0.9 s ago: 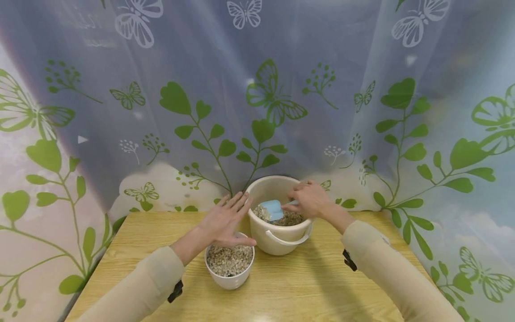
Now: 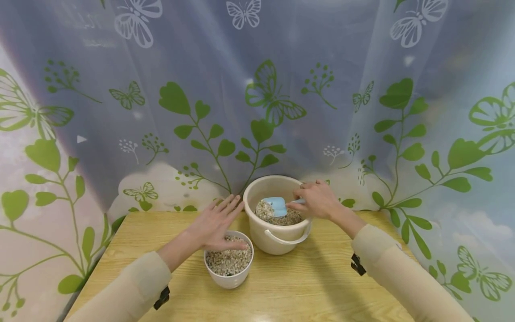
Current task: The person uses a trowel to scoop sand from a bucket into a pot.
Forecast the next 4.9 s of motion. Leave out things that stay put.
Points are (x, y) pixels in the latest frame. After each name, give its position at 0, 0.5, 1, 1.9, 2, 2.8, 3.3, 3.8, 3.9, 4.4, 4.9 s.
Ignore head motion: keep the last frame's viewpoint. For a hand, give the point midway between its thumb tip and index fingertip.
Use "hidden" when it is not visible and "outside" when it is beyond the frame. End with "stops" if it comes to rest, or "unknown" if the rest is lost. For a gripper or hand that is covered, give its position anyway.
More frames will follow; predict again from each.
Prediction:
light blue plastic trowel: (275, 207) (275, 208) (271, 210) (245, 224) (243, 226) (235, 237) (235, 238) (235, 239) (235, 239) (238, 239) (240, 239)
left hand: (246, 220) (237, 227) (224, 235) (217, 245) stops
right hand: (290, 203) (292, 205) (287, 206) (263, 217) (261, 218) (253, 226) (251, 227) (250, 226) (250, 226) (252, 226) (255, 225)

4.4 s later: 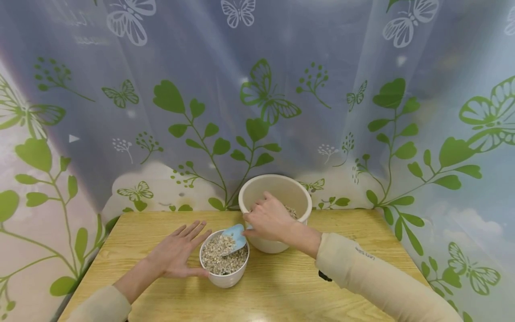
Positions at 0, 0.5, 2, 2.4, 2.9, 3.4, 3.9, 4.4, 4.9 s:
light blue plastic trowel: (233, 238) (236, 238) (248, 229) (250, 226) (266, 210) (279, 205) (283, 207) (285, 210) (287, 211)
right hand: (248, 225) (251, 224) (259, 214) (265, 211) (286, 202) (295, 198) (295, 197) (292, 200) (291, 200)

